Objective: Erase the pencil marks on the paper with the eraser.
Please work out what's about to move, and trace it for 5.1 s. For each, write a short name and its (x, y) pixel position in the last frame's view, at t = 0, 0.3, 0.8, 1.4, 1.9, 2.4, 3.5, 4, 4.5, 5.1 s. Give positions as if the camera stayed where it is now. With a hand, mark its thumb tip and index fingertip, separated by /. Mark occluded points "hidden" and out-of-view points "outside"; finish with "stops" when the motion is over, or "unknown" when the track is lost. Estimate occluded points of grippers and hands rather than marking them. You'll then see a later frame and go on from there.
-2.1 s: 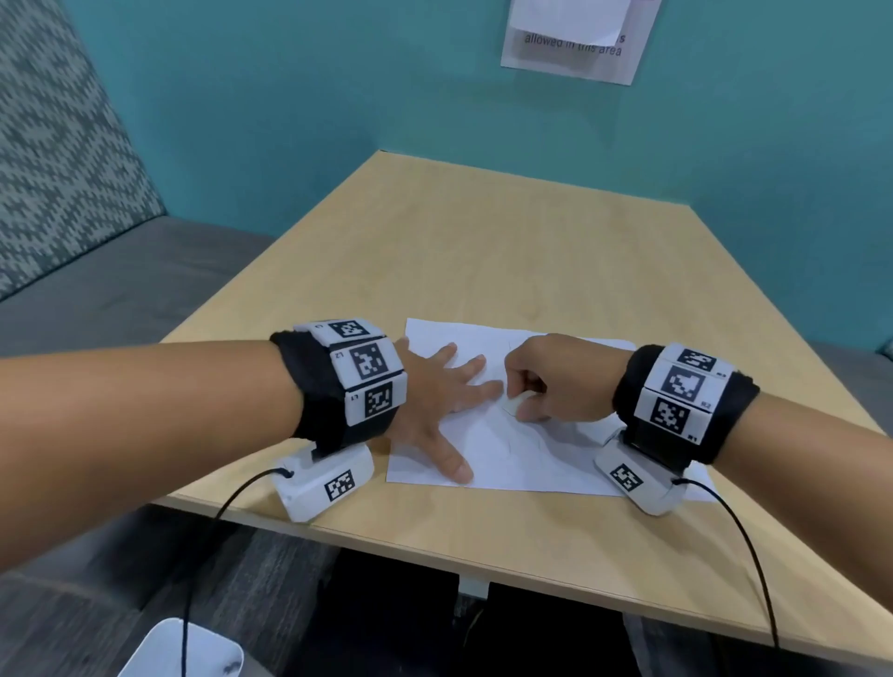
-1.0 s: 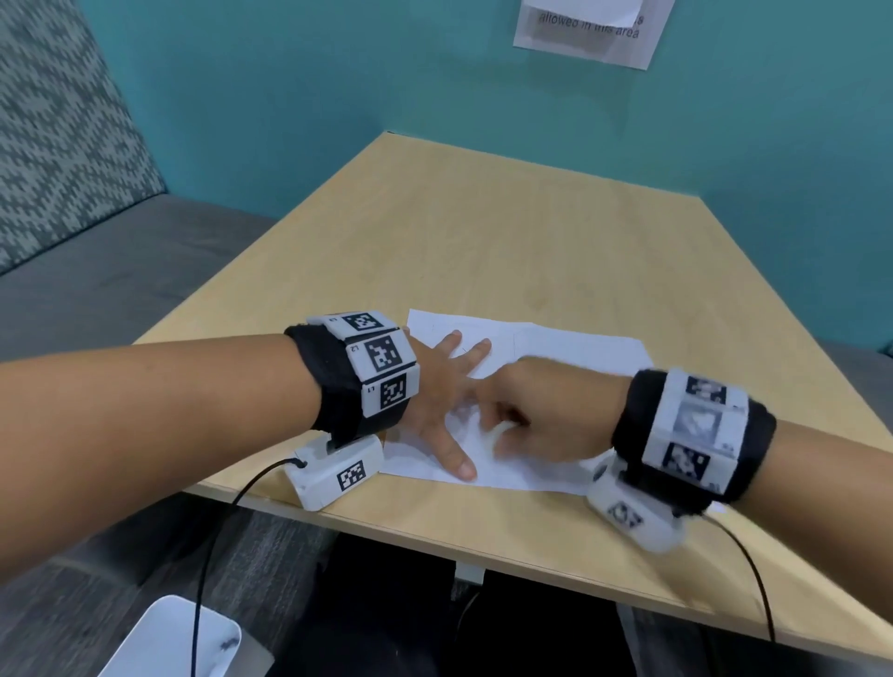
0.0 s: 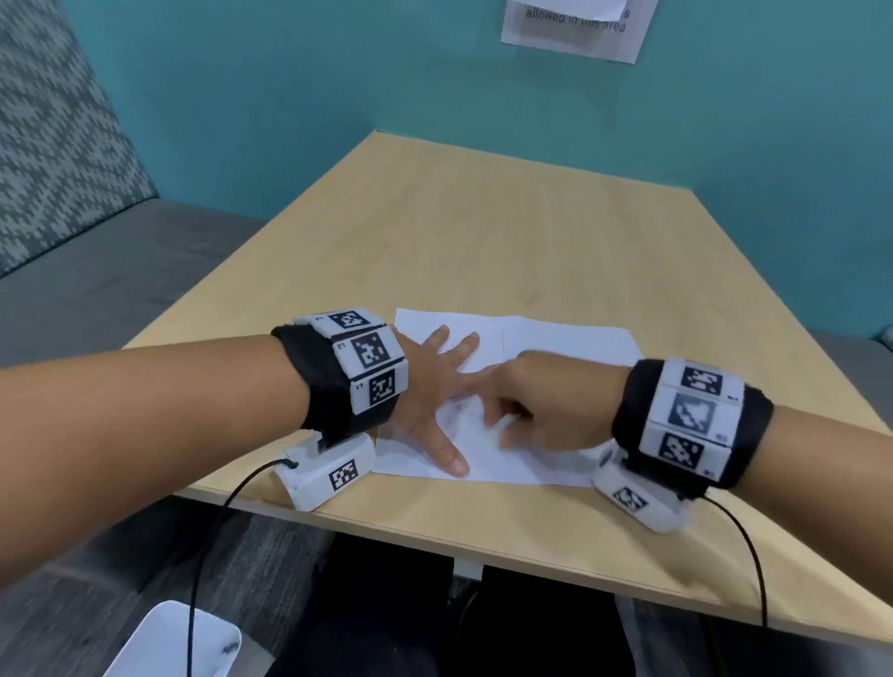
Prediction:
small white eraser: (501, 427) (508, 420) (503, 443) (493, 447) (516, 406) (573, 378) (476, 372) (483, 362) (491, 366) (504, 352)
white paper sheet with pencil marks: (518, 396) (518, 396) (518, 396) (518, 396) (518, 396) (497, 441) stops
left hand: (459, 474)/(509, 372) (460, 472)/(507, 366) (457, 473)/(503, 368) (456, 475)/(503, 377) (454, 472)/(507, 364) (418, 518)/(471, 394) (465, 434)/(476, 343) stops
right hand: (505, 429)/(497, 424) (509, 423)/(506, 421) (506, 446)/(504, 443) (498, 451)/(492, 451) (516, 409)/(513, 406) (573, 379)/(569, 375) (477, 375)/(478, 369) (486, 365)/(489, 360) (493, 367)/(488, 364) (508, 349)/(504, 348)

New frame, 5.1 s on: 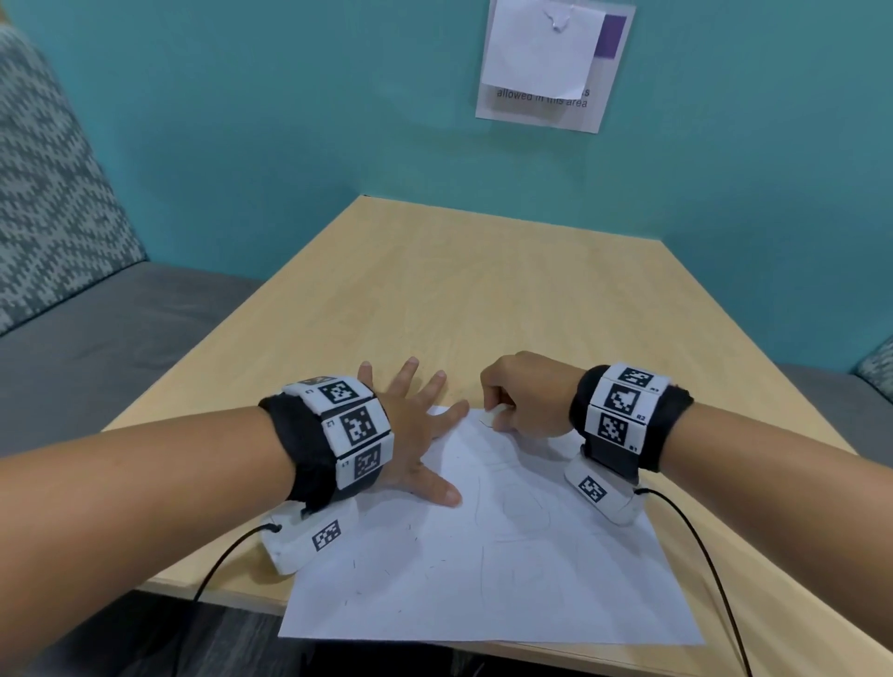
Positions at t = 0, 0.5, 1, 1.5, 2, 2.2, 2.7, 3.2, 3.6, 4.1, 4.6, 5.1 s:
small white eraser: (494, 415) (481, 451) (494, 421) (505, 413) (494, 444) (503, 428) (491, 461) (510, 420) (491, 462) (522, 414) (520, 420) (510, 447)
left hand: (457, 501)/(464, 401) (474, 500)/(482, 411) (474, 499)/(483, 399) (475, 501)/(481, 399) (480, 499)/(500, 418) (480, 508)/(500, 412) (484, 499)/(495, 422) (480, 503)/(498, 404) (479, 499)/(496, 417) (479, 501)/(495, 402) (501, 491)/(517, 405) (500, 492)/(506, 414)
right hand: (497, 411)/(494, 411) (486, 453)/(482, 447) (498, 419)/(498, 418) (506, 416)/(504, 412) (499, 446)/(505, 442) (505, 433)/(507, 429) (498, 462)/(499, 460) (515, 418)/(512, 420) (499, 461)/(499, 461) (525, 415)/(522, 413) (520, 423)/(520, 418) (514, 447)/(512, 443)

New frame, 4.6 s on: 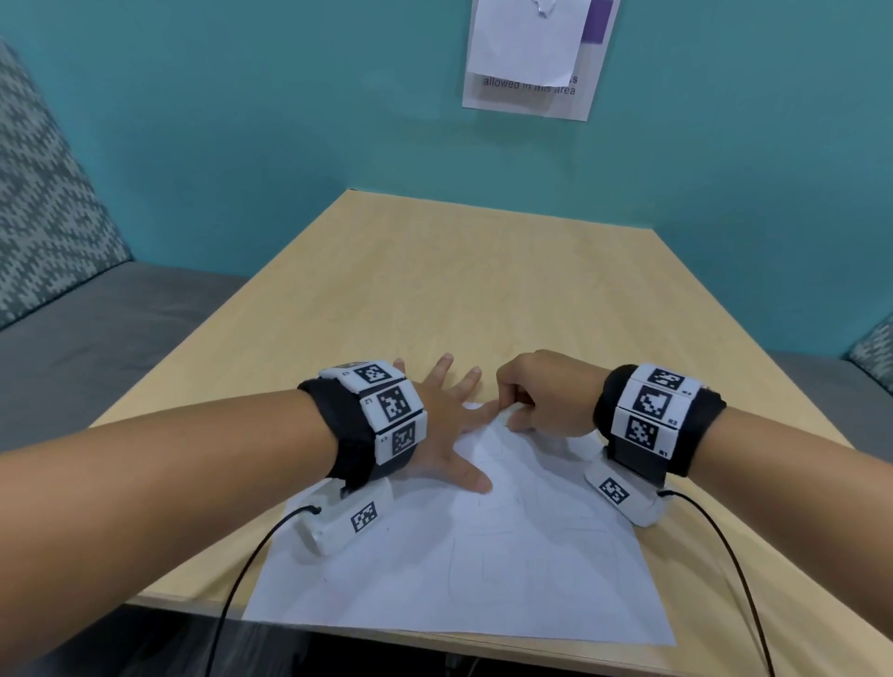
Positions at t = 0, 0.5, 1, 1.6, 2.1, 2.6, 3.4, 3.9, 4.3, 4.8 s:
small white eraser: (508, 415) (497, 443) (495, 448) (499, 455) (503, 440) (502, 442) (483, 433) (461, 485) (473, 455) (501, 435)
white paper sheet with pencil marks: (463, 505) (461, 503) (461, 503) (461, 503) (461, 503) (462, 493) (462, 476) stops
left hand: (489, 488)/(505, 399) (487, 489)/(494, 409) (485, 489)/(496, 404) (485, 491)/(501, 400) (484, 489)/(496, 406) (484, 484)/(498, 395) (444, 522)/(461, 404) (446, 521)/(461, 406) (445, 520)/(459, 403) (439, 523)/(463, 403)
right hand: (508, 418)/(508, 413) (502, 443)/(500, 439) (501, 446)/(500, 443) (505, 453)/(496, 449) (507, 438)/(502, 436) (503, 445)/(499, 439) (486, 440)/(482, 435) (467, 488)/(460, 486) (482, 457)/(481, 458) (507, 432)/(504, 431)

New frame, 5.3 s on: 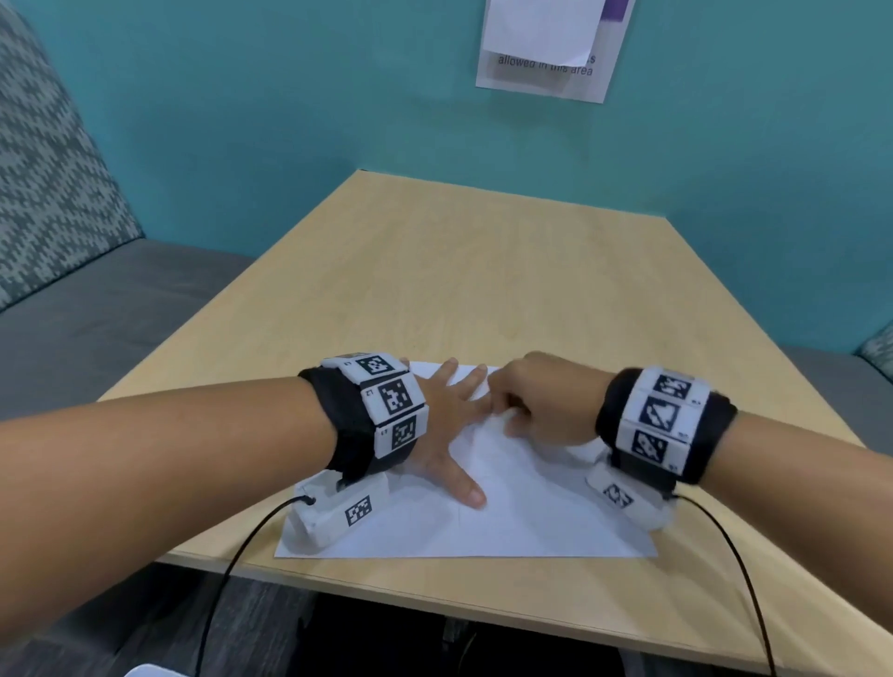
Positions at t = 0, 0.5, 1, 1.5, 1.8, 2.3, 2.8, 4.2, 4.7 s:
small white eraser: (505, 417) (486, 461) (507, 414) (498, 449) (496, 454) (522, 410) (514, 443) (533, 417) (513, 453)
left hand: (479, 504)/(504, 401) (478, 504)/(494, 429) (478, 504)/(504, 393) (479, 501)/(506, 395) (478, 500)/(506, 403) (481, 496)/(497, 382) (496, 488)/(521, 398) (493, 490)/(515, 384) (491, 492)/(518, 392)
right hand: (506, 424)/(506, 421) (490, 463)/(488, 457) (513, 415)/(510, 410) (503, 458)/(499, 451) (502, 458)/(497, 454) (524, 414)/(520, 411) (517, 449)/(512, 442) (535, 422)/(530, 419) (518, 454)/(515, 454)

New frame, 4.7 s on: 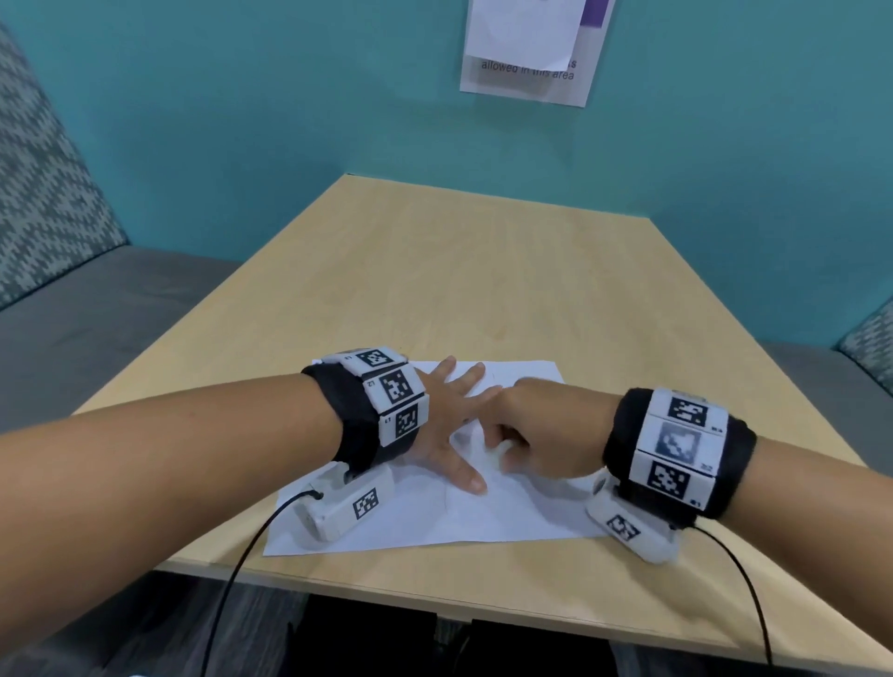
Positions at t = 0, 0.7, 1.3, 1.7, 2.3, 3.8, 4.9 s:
small white eraser: (500, 451) (456, 494) (451, 475) (460, 455) (465, 481) (482, 477) (521, 433)
left hand: (479, 490)/(505, 391) (433, 523)/(474, 412) (436, 520)/(468, 430) (436, 519)/(468, 428) (437, 518)/(472, 404) (461, 522)/(491, 441) (455, 514)/(491, 402)
right hand: (505, 452)/(501, 452) (464, 496)/(464, 496) (456, 472)/(453, 468) (461, 460)/(452, 454) (475, 482)/(471, 488) (490, 474)/(485, 476) (520, 435)/(517, 431)

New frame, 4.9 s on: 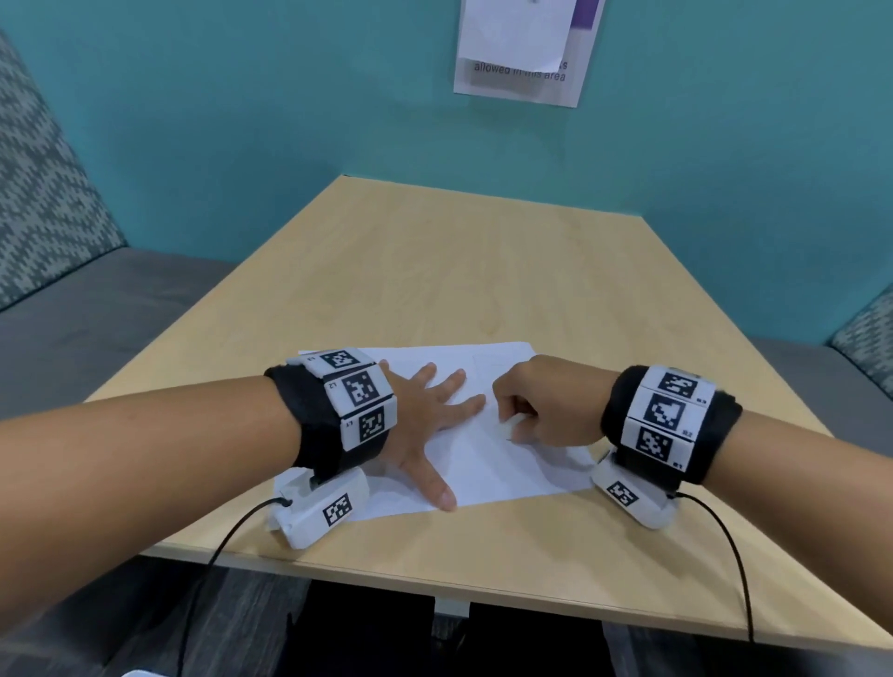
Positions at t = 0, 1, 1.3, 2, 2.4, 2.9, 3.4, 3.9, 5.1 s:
small white eraser: (512, 424) (493, 464) (494, 466) (495, 462) (500, 440) (538, 421) (511, 396) (495, 393) (490, 404)
white paper sheet with pencil marks: (423, 426) (423, 426) (423, 426) (423, 426) (423, 426) (409, 457) (409, 480) stops
left hand: (448, 503)/(483, 395) (463, 510)/(504, 427) (463, 509)/(504, 416) (462, 507)/(503, 428) (462, 508)/(504, 414) (452, 551)/(501, 430) (476, 460)/(485, 368) (468, 465)/(483, 378) (468, 463)/(477, 378)
right hand: (511, 427)/(508, 423) (498, 465)/(495, 464) (502, 467)/(497, 465) (497, 468)/(494, 464) (504, 446)/(502, 442) (533, 422)/(528, 414) (507, 399)/(508, 391) (493, 398)/(495, 391) (492, 406)/(488, 404)

